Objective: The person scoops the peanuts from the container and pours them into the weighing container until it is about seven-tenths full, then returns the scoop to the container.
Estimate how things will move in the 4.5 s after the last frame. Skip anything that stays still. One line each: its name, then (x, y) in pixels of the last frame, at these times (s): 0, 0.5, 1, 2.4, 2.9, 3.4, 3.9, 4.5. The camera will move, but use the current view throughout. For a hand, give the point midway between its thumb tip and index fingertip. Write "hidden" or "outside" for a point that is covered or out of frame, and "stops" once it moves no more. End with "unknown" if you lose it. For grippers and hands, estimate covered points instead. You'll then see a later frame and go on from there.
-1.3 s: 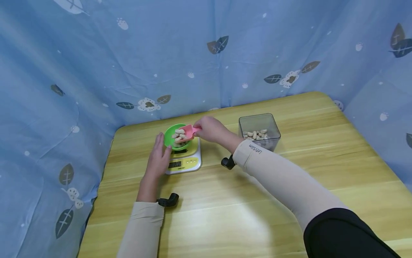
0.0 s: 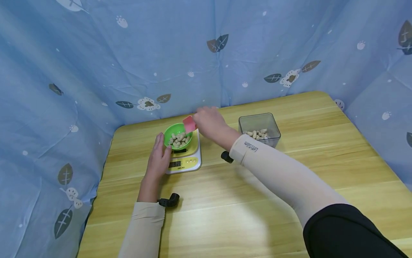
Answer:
pink plastic scoop: (189, 124) (199, 121) (235, 116) (256, 132) stops
right hand: (198, 124) (206, 122) (243, 116) (262, 131) (263, 133) (261, 132) (262, 128) (262, 133)

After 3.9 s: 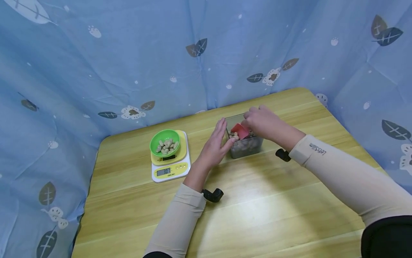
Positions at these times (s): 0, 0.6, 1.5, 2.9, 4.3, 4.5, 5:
pink plastic scoop: (241, 130) (240, 133) (249, 124) (237, 115) (177, 127) (178, 127) (171, 130)
scoopful of peanuts: hidden hidden (240, 129) (228, 118) (171, 132) (173, 132) (168, 141)
right hand: (246, 128) (247, 133) (257, 123) (245, 115) (183, 127) (182, 126) (176, 127)

